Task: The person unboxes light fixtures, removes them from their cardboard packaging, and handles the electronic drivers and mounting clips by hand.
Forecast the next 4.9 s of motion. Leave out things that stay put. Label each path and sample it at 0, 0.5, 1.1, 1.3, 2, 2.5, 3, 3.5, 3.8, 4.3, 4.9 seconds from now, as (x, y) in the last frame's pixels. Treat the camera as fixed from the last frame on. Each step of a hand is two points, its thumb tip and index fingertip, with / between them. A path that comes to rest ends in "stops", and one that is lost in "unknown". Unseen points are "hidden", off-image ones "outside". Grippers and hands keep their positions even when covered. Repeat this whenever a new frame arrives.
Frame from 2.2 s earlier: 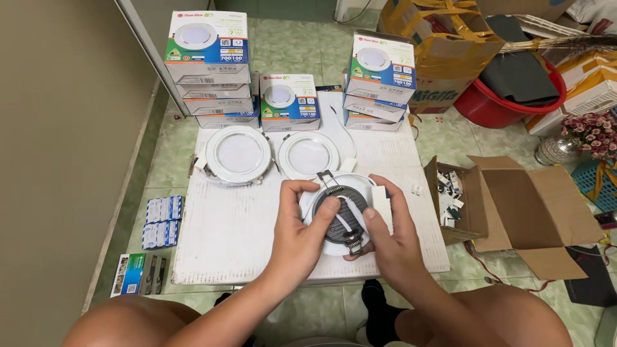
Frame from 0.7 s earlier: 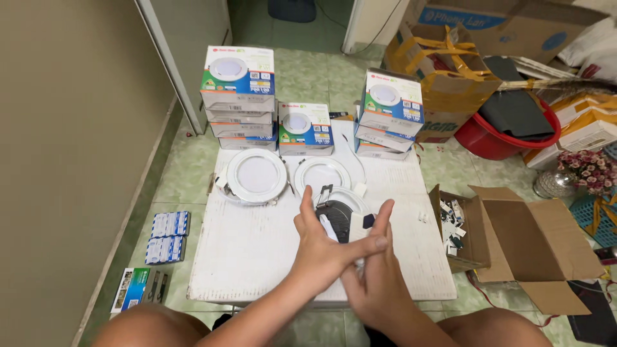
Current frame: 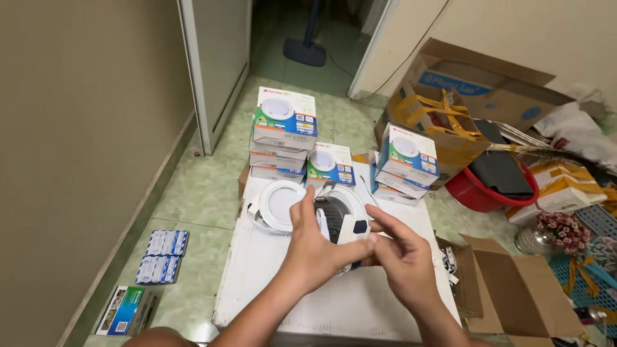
round white LED downlight with driver: (341, 224) (353, 238) (360, 252) (358, 252) (331, 227) (310, 209) (363, 268) (339, 275) (343, 296) (346, 304) (351, 305)
white and blue downlight product box: (410, 154) (410, 154) (410, 154) (410, 154) (408, 150) (386, 282) (388, 326) (385, 317) (387, 319) (387, 322) (389, 324)
left hand: (372, 244)/(308, 189) (365, 272)/(346, 199) (378, 298)/(362, 213) (378, 296)/(370, 221) (351, 260)/(351, 202) (328, 255)/(325, 183) (379, 310)/(379, 255) (355, 312)/(357, 258) outside/(361, 281) outside/(355, 290) (369, 346)/(352, 286)
right hand: (372, 238)/(370, 210) (373, 262)/(368, 234) (372, 276)/(368, 264) (371, 273)/(365, 267) (384, 145)/(437, 142) (399, 336)/(385, 240) (362, 316)/(361, 289) (355, 317)/(354, 284) (355, 324)/(355, 285) (373, 300)/(364, 271) outside/(374, 266)

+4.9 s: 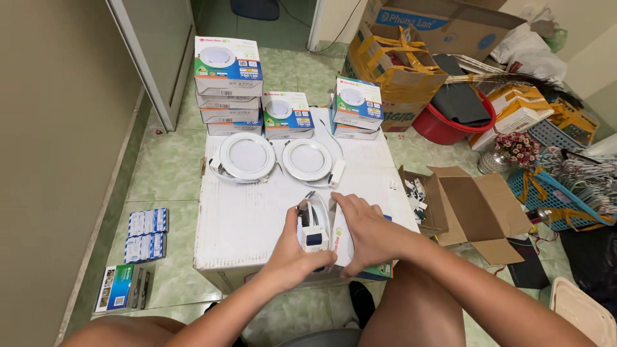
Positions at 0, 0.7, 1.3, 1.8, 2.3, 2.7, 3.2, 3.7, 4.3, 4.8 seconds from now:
round white LED downlight with driver: (314, 227) (330, 222) (325, 234) (321, 235) (317, 237) (323, 239) (315, 238) (313, 238) (324, 234) (348, 178)
white and blue downlight product box: (355, 241) (373, 244) (368, 246) (366, 249) (365, 250) (365, 250) (360, 248) (362, 250) (359, 246) (361, 199)
left hand: (332, 255)/(315, 213) (325, 262)/(322, 194) (302, 277)/(321, 209) (299, 273)/(314, 206) (297, 277)/(308, 215) (302, 285)/(318, 218) (314, 282)/(319, 231) (285, 277)/(303, 227) (303, 263)/(328, 226) (355, 223)/(333, 176)
right hand: (343, 280)/(335, 195) (360, 283)/(344, 196) (348, 281)/(334, 198) (346, 283)/(330, 203) (348, 284)/(326, 212) (347, 282)/(326, 212) (339, 280)/(325, 214) (359, 290)/(342, 214) (349, 281)/(341, 209) (327, 230)/(381, 181)

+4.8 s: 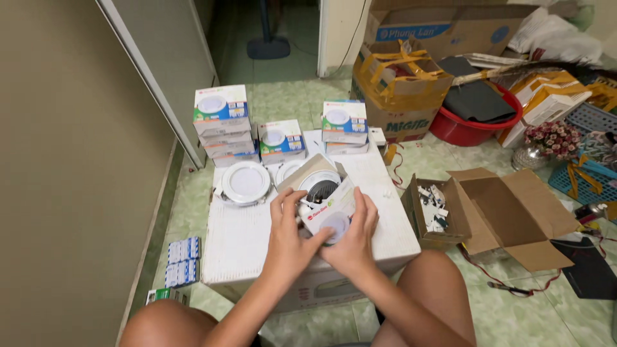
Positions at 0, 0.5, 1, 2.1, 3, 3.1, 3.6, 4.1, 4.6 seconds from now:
round white LED downlight with driver: (320, 191) (313, 195) (306, 201) (312, 206) (307, 197) stops
white and blue downlight product box: (329, 208) (317, 203) (312, 208) (316, 211) (309, 206) stops
small white wire connector: (389, 196) (389, 196) (389, 196) (389, 196) (377, 193) (374, 181) (315, 150) (316, 158) (317, 159)
left hand: (329, 231)/(305, 191) (312, 228)/(296, 199) (305, 232)/(288, 200) (306, 229)/(285, 198) (290, 215)/(253, 178) (279, 200)/(252, 182) (305, 147)/(311, 141) (304, 157)/(307, 148) (308, 161)/(310, 149)
right hand: (315, 241)/(358, 190) (312, 224)/(305, 195) (308, 228)/(294, 200) (306, 236)/(298, 213) (378, 201)/(374, 190) (371, 189)/(373, 176) (305, 162)/(321, 137) (317, 166)/(319, 153) (322, 163)/(320, 152)

